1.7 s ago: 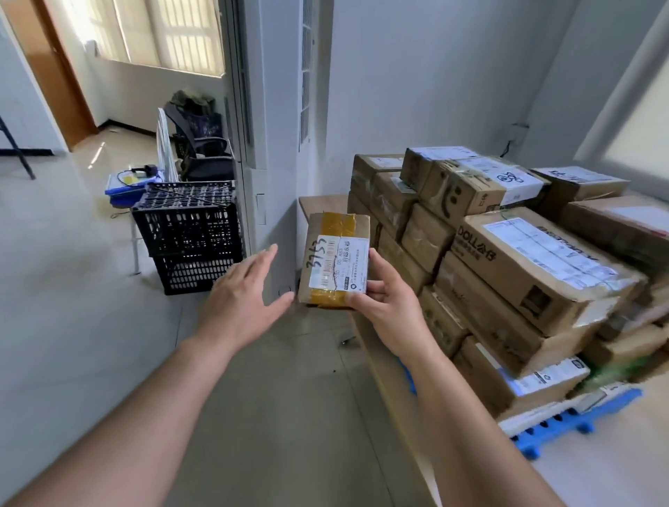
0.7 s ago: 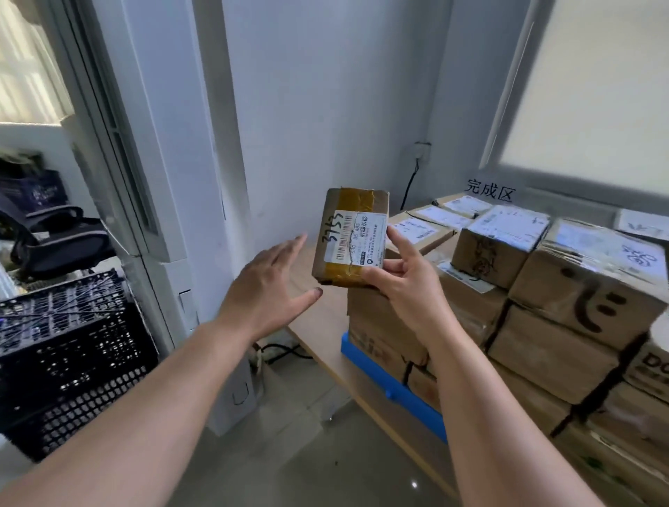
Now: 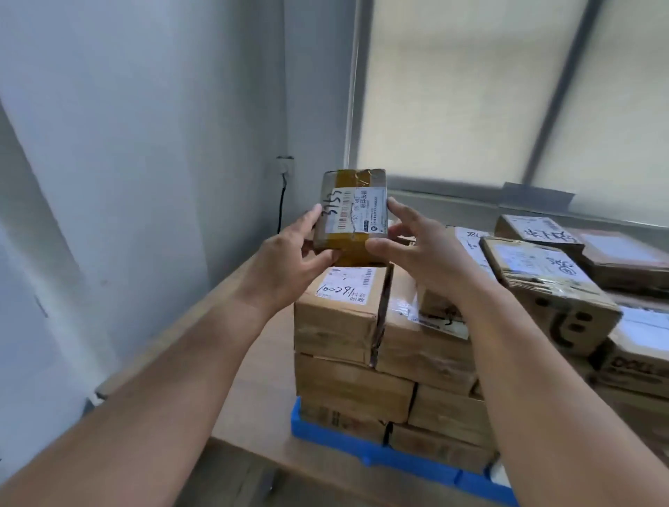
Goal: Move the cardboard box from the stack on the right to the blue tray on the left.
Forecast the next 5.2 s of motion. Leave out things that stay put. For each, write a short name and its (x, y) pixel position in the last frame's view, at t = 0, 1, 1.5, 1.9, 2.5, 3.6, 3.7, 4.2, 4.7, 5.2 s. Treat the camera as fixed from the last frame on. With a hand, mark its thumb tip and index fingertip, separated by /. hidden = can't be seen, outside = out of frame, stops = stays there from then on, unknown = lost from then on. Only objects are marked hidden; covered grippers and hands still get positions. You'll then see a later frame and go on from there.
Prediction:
small cardboard box with yellow tape: (352, 216) (398, 268) (392, 260) (392, 260) (392, 260) (392, 260) (392, 260) (392, 260) (392, 260) hidden
left hand: (337, 249)/(319, 199) (386, 278)/(371, 229) (388, 352)/(374, 305) (312, 319)/(287, 292) (313, 302)/(308, 284) outside outside outside outside outside/(641, 244)
right hand: (364, 237)/(383, 190) (410, 268)/(412, 238) (453, 354)/(459, 328) (399, 382)/(397, 358) (387, 360)/(385, 339) outside outside outside outside/(666, 307) (631, 269)/(618, 258)

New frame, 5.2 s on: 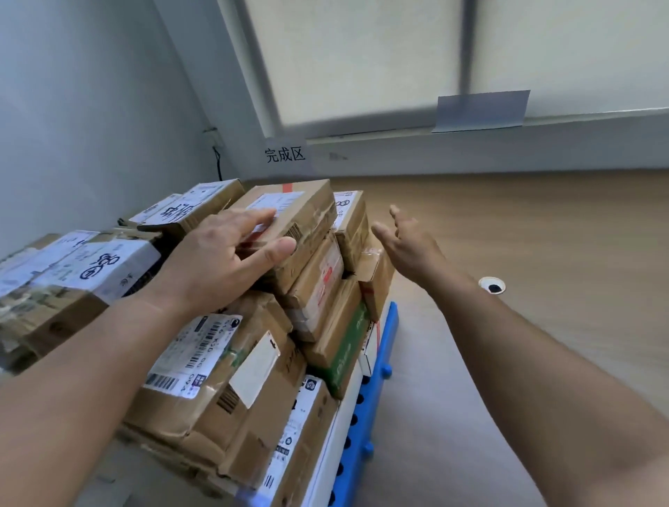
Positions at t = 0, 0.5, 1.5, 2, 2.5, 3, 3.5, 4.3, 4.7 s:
flat white box with red stripe: (370, 347) (370, 347) (370, 347) (370, 347) (370, 347) (370, 347) (376, 322) (379, 317) (378, 323)
left hand: (285, 240)/(276, 205) (281, 237)/(274, 208) (276, 246)/(272, 212) (275, 244)/(272, 213) (283, 236)/(271, 203) (280, 245)/(267, 210) (288, 250)/(273, 210) (288, 283)/(262, 221) (286, 280)/(260, 221)
right hand: (373, 223)/(390, 204) (340, 206)/(357, 194) (380, 269)/(376, 283) (366, 244)/(376, 234) (362, 250)/(370, 248) (389, 324)/(392, 340) (373, 339)/(371, 338) (363, 362)/(360, 360) (390, 284)/(399, 279)

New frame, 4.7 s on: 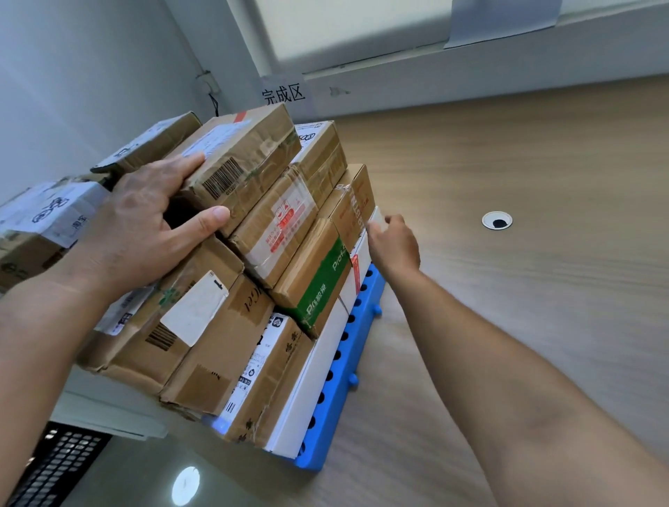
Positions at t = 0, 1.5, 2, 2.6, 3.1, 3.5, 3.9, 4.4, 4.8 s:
left hand: (222, 209)/(202, 150) (219, 200)/(206, 145) (210, 190)/(180, 120) (136, 312)/(178, 233) (104, 397)/(140, 279) (110, 393)/(149, 275) (115, 387)/(152, 273) (113, 390)/(147, 283) (91, 403)/(114, 278)
right hand: (373, 220)/(386, 215) (355, 164)/(355, 158) (369, 187)/(381, 183) (327, 295)/(341, 270) (222, 446)/(292, 354) (245, 431)/(288, 361) (255, 433)/(287, 363) (255, 435)/(284, 365) (251, 439)/(286, 365)

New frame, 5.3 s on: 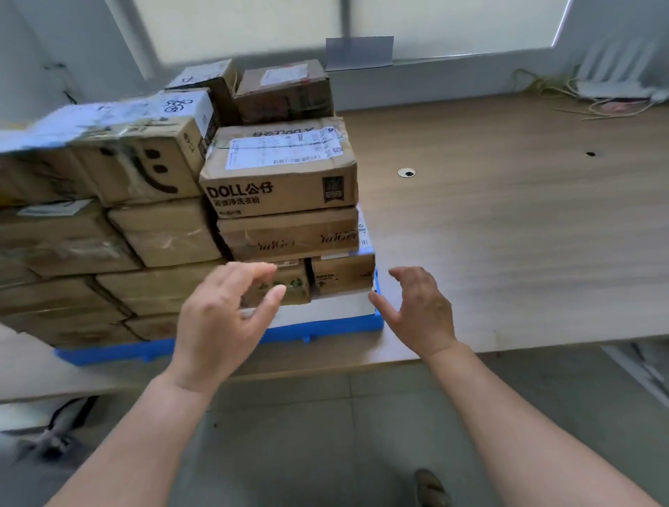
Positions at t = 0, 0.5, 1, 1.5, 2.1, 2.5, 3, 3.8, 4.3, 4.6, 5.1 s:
left hand: (281, 287)/(273, 267) (298, 293)/(303, 294) (281, 313)/(283, 313) (299, 300)/(299, 311) (289, 309)/(291, 307) (204, 336)/(208, 327) (145, 313)/(154, 303) (6, 309)/(12, 288) (54, 340)/(66, 332) (55, 333)/(70, 325) outside
right hand: (373, 296)/(393, 270) (359, 282)/(359, 264) (356, 299)/(365, 276) (347, 289)/(362, 255) (358, 305)/(379, 272) (282, 325)/(288, 321) (220, 297)/(229, 307) (120, 311)/(137, 311) (145, 365)/(163, 346) (144, 357)/(160, 334) (40, 357)/(59, 355)

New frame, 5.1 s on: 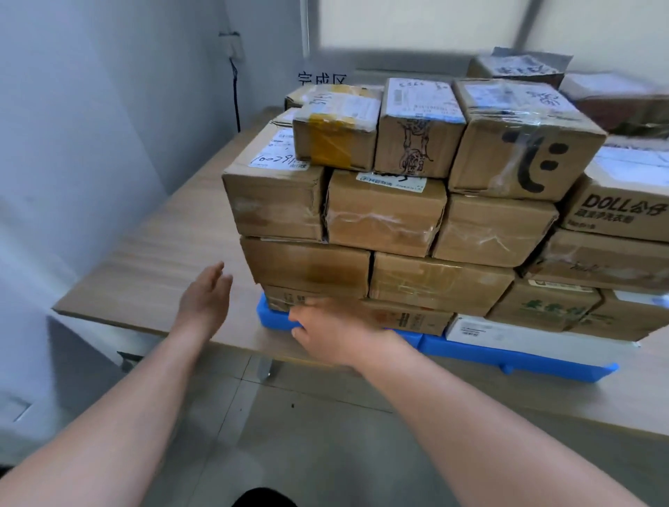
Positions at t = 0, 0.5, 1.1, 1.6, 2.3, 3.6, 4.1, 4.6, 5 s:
low brown cardboard box with end label: hidden (289, 193) (289, 193) (289, 193) (289, 193) (294, 191) (298, 192) (292, 179) (292, 179)
left hand: (228, 273)/(221, 261) (192, 142)/(208, 139) (201, 153)/(235, 152) (234, 129)/(249, 131) (247, 135)/(262, 138) (290, 139)/(304, 161) (292, 147)/(302, 158) (290, 178)/(304, 181) (288, 208)/(301, 201)
right hand: (299, 320)/(301, 320) (142, 61)/(163, 64) (304, 91)/(322, 93) (304, 67)/(319, 67) (321, 93)/(337, 96) (332, 102)/(347, 101) unknown

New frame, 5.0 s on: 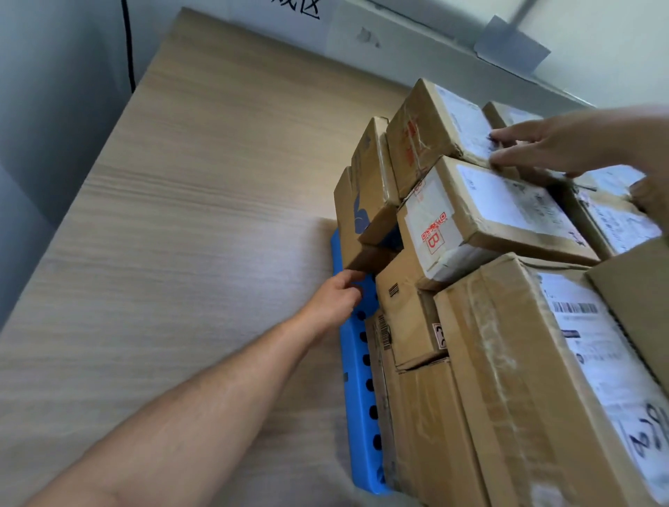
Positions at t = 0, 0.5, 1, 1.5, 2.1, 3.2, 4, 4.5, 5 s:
flat cardboard box with blue logo: (373, 183) (373, 183) (374, 189) (374, 192) (370, 190) (373, 197) (375, 199) (379, 221) (380, 212)
low brown cardboard box with end label: (350, 230) (350, 230) (356, 248) (359, 257) stops
left hand: (361, 289)/(366, 267) (341, 135)/(339, 145) (363, 134)/(374, 165) (367, 119)/(364, 148) (357, 109)/(370, 146) (385, 134)/(374, 141) (379, 138)/(373, 144) (383, 132)/(376, 163) (366, 178)/(352, 179)
right hand: (488, 156)/(486, 134) (487, 152)/(489, 131) (480, 147)/(485, 131) (479, 142)/(484, 135) (486, 137)/(491, 128) (483, 109)/(522, 111) (440, 169)/(477, 169) (433, 171)/(469, 133) (435, 144)/(471, 142)

